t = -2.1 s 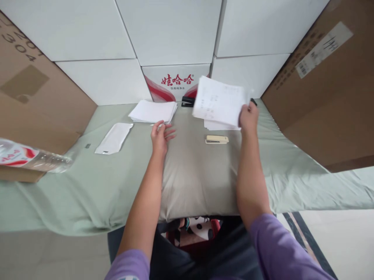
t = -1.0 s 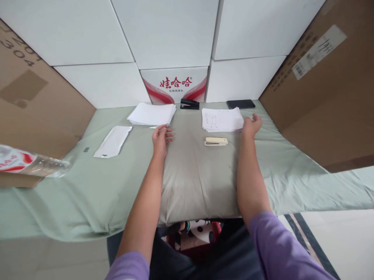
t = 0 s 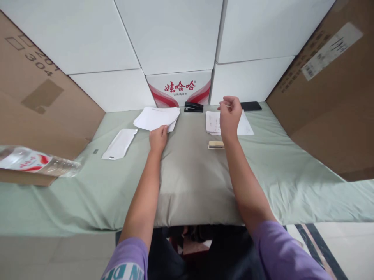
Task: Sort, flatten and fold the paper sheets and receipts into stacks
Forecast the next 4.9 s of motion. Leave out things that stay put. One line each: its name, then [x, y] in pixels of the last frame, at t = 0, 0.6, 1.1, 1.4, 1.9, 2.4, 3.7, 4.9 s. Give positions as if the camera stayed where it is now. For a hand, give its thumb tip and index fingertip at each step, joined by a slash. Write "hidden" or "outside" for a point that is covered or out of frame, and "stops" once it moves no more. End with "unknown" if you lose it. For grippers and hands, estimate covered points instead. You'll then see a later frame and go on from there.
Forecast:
blank white paper sheet: [158, 117] [167, 118] [183, 122] [193, 115] [208, 103] [208, 105] [206, 110] [191, 108]
white paper sheets with faint sketch: hidden hidden hidden [156, 118] [157, 118] [154, 118] [160, 120] [182, 123]
left hand: [166, 127]/[168, 130] [170, 125]/[172, 127] [176, 126]/[176, 126] [173, 133]/[170, 123] [167, 127]/[167, 132] [157, 120]/[155, 130] [143, 123]/[143, 122] [169, 119]/[169, 118]
right hand: [223, 103]/[222, 98] [185, 119]/[185, 124] [196, 124]/[194, 121] unknown

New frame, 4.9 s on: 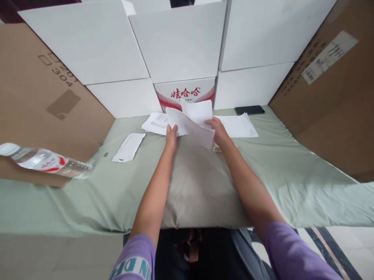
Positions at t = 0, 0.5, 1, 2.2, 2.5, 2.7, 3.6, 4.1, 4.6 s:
blank white paper sheet: [198, 112] [197, 128] [198, 140] hidden hidden hidden hidden hidden hidden
white paper sheets with faint sketch: [188, 127] [181, 132] [173, 138] [187, 142] [186, 143] [187, 141] [187, 160] [189, 162] [185, 146]
right hand: [205, 119]/[201, 119] [203, 132]/[199, 131] [205, 145]/[201, 145] [207, 147]/[204, 144] [207, 147]/[204, 144] [207, 148]/[204, 146] [201, 144]/[206, 142] [205, 139]/[209, 144] [204, 142]/[203, 137]

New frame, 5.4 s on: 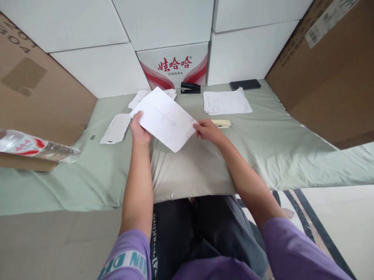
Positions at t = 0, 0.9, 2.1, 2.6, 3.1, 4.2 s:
white paper sheets with faint sketch: [165, 119] [184, 136] [186, 133] [186, 133] [189, 136] [195, 144]
cream stapler: [221, 124] [221, 124] [221, 124] [221, 124] hidden [207, 123]
left hand: [136, 109]/[147, 104] [170, 128]/[172, 124] [172, 126]/[173, 120] [172, 126]/[174, 121] [174, 132]/[177, 128] [177, 144]/[181, 137]
right hand: [193, 125]/[197, 133] [224, 109]/[221, 112] unknown

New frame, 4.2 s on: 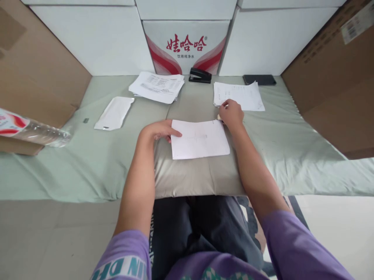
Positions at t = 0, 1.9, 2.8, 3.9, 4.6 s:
white paper sheets with faint sketch: [200, 138] [211, 149] [211, 149] [203, 144] [184, 112]
cream stapler: [220, 117] [239, 121] hidden [220, 116] [228, 118]
left hand: [182, 137]/[186, 130] [243, 109]/[241, 113] [226, 105]/[230, 103] [203, 121]/[200, 123] [168, 98]/[161, 92]
right hand: [223, 107]/[222, 108] [220, 99]/[221, 106] [218, 112]/[217, 110] [222, 103]/[222, 109] [199, 111]/[198, 111]

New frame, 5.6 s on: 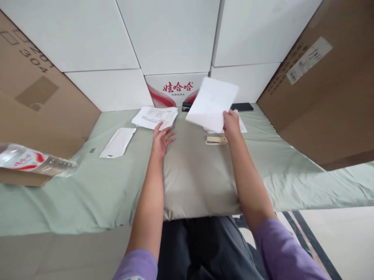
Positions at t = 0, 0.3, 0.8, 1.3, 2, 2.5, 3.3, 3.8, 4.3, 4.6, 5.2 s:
white paper sheets with faint sketch: [212, 104] [225, 116] [229, 113] [233, 109] [222, 120] [218, 109] [217, 119] [218, 117] [219, 120] [219, 121] [224, 122]
left hand: [167, 131]/[163, 122] [167, 131]/[163, 122] [168, 132]/[165, 123] [168, 132]/[167, 124] [169, 132]/[169, 125] [172, 133]/[173, 127] [175, 134]/[177, 130] [176, 135]/[178, 131] [177, 135]/[179, 132] stops
right hand: [223, 113]/[222, 113] [224, 122]/[227, 118] unknown

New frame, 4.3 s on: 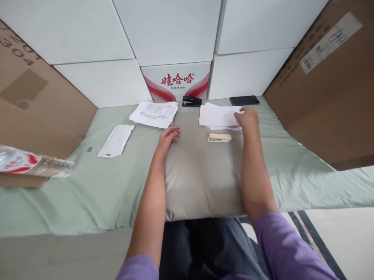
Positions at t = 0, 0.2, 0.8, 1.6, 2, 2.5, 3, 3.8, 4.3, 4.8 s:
white paper sheets with faint sketch: [222, 115] [222, 116] [228, 117] [227, 117] [228, 116] [232, 108] [225, 117] [229, 115] stops
left hand: [177, 133]/[179, 128] [178, 133]/[180, 129] [179, 134]/[181, 131] [179, 134]/[182, 131] [180, 134]/[182, 131] [179, 134]/[182, 131] [180, 135]/[182, 131] [180, 135]/[183, 132] [181, 135]/[183, 132] [167, 132]/[167, 124]

